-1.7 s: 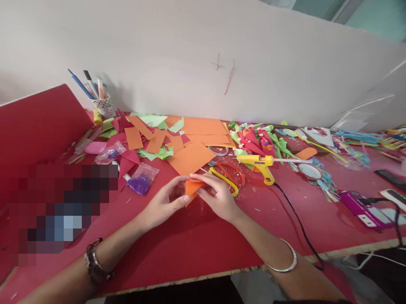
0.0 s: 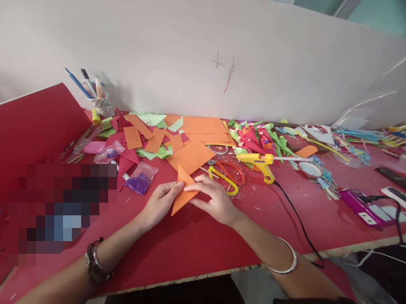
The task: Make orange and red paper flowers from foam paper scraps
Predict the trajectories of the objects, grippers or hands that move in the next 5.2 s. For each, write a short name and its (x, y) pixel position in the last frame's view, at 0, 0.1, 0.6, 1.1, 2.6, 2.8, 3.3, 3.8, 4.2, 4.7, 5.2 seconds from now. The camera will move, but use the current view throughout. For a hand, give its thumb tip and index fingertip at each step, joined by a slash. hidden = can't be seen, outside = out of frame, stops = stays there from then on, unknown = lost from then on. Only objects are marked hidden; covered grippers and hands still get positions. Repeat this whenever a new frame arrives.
small folded orange paper cone: (184, 190) (185, 190) (189, 184) (187, 184) (184, 184) (184, 187) (181, 185) (178, 196) (189, 190) (180, 225) (178, 260)
left hand: (185, 183)/(187, 197) (183, 183)/(184, 200) (185, 188)/(185, 204) (189, 192)/(186, 205) (190, 191)/(184, 206) (189, 193)/(184, 211) (186, 189)/(179, 208) (185, 198)/(184, 202) (184, 190)/(175, 204) (189, 197)/(170, 214) (181, 223)/(165, 258)
right hand: (191, 200)/(184, 191) (193, 198)/(186, 193) (195, 188)/(200, 193) (193, 189)/(199, 195) (192, 193)/(185, 182) (191, 194)/(184, 181) (188, 195)/(191, 207) (190, 201)/(197, 211) (196, 179)/(197, 193) (184, 202)/(193, 213) (180, 236)/(202, 239)

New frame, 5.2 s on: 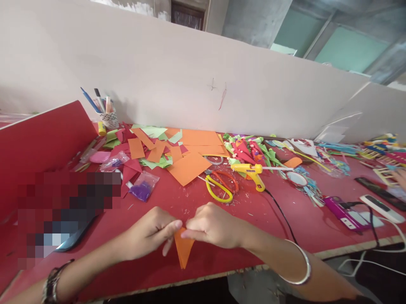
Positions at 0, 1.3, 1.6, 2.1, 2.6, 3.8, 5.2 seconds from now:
small folded orange paper cone: (183, 247) hidden (169, 178) stops
orange paper sheet: (188, 167) (197, 189) (195, 182) (180, 149) (194, 197) (193, 207) (193, 206)
left hand: (183, 222)/(168, 256) (181, 213)/(191, 182) (175, 189)/(187, 183) (156, 159)/(164, 144) (178, 208)/(191, 195) (190, 217)/(192, 196) (188, 227)/(189, 193)
right hand: (182, 235)/(201, 239) (211, 204)/(207, 205) (214, 193)/(209, 193) (221, 177)/(218, 179) (210, 206)/(201, 207) (193, 203)/(197, 203) (194, 196)/(195, 199)

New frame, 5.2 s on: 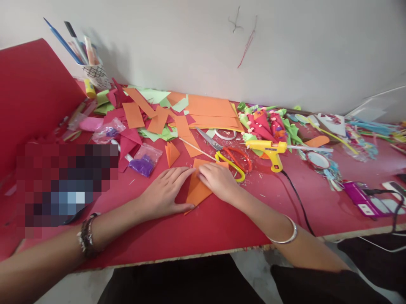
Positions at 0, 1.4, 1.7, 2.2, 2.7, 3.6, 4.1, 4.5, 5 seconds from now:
left hand: (194, 205)/(195, 171) (183, 214)/(202, 206) (195, 205)/(198, 199) (189, 205)/(200, 195) (194, 204)/(198, 192) (197, 206)/(208, 200) (189, 212)/(207, 199) (186, 213)/(205, 196) (188, 214)/(204, 187)
right hand: (200, 174)/(201, 177) (198, 173)/(200, 175) (198, 173)/(200, 175) (199, 172)/(200, 175) (199, 173)/(201, 175) (200, 172)/(201, 175) (199, 172)/(200, 174) (207, 209)/(200, 206) (212, 211)/(203, 201)

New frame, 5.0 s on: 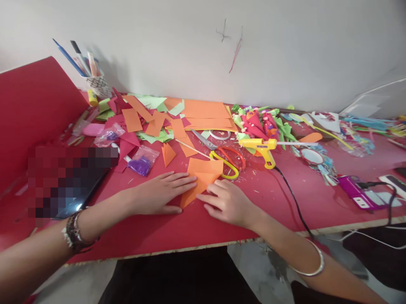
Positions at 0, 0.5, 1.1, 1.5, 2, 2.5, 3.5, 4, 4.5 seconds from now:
orange paper sheet: (200, 178) (201, 177) (201, 179) (202, 181) (197, 197) (198, 196) (195, 200) (195, 190) (196, 186)
left hand: (183, 210)/(199, 184) (183, 210)/(199, 187) (181, 211)/(201, 188) (199, 179)/(195, 180) (186, 198)/(200, 194) (188, 215)/(190, 209) (177, 206)/(180, 211) (181, 201)/(172, 204) (177, 203)/(197, 204)
right hand: (206, 206)/(197, 198) (229, 186)/(219, 180) (225, 174)/(218, 174) (216, 183)/(209, 183) (213, 197)/(208, 196) (209, 204)/(199, 202) (206, 202)/(199, 203) (200, 194)/(211, 198) (200, 194)/(210, 197)

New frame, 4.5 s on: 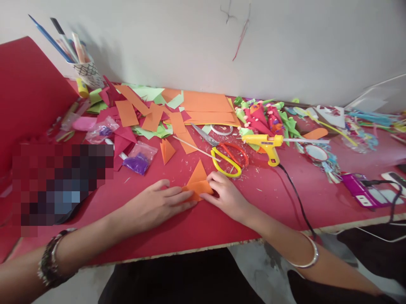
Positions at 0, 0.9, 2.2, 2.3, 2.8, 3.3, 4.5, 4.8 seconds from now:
orange paper sheet: (197, 185) (194, 190) (190, 189) (197, 200) (205, 196) (202, 195) (186, 190) (184, 190)
left hand: (177, 204)/(198, 204) (156, 215)/(181, 214) (159, 194)/(178, 190) (175, 195)/(191, 192) (193, 196)/(186, 184) (190, 195)/(191, 178) (192, 206)/(197, 185) (193, 205)/(199, 185)
right hand: (201, 193)/(212, 197) (199, 215)/(189, 205) (208, 188)/(201, 197) (207, 188)/(203, 198) (207, 175)/(200, 175) (206, 177)/(200, 172) (214, 189)/(207, 180) (218, 192)/(208, 187)

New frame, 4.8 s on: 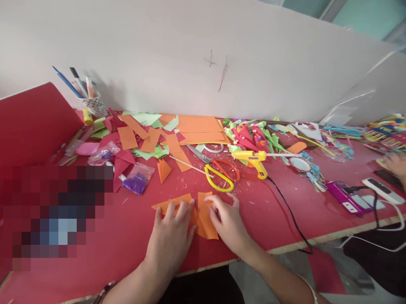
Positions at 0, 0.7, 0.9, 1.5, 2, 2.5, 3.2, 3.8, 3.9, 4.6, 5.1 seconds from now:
orange paper sheet: (181, 208) (182, 209) (182, 210) (179, 214) (177, 210) (181, 228) (172, 235) (193, 230) (197, 231) (195, 216) (194, 212)
orange rectangular paper offcut: (206, 215) (215, 217) (227, 215) (155, 148) (158, 136) stops
left hand: (190, 223)/(196, 201) (191, 223)/(200, 202) (191, 224)/(199, 202) (152, 160)/(147, 168) (146, 128)/(145, 112) (155, 186)/(181, 176) (158, 213)/(182, 195) (176, 252)/(193, 221) (175, 235)/(193, 225) (181, 229)/(182, 228) (177, 222)/(172, 231)
right hand: (214, 207)/(204, 203) (221, 221)/(214, 213) (232, 216)/(225, 210) (184, 204)/(183, 180) (177, 227)/(175, 185) (185, 211)/(176, 198) (184, 229)/(169, 207) (207, 215)/(199, 227) (211, 216)/(203, 228) (213, 221)/(208, 225) (209, 211)/(212, 218)

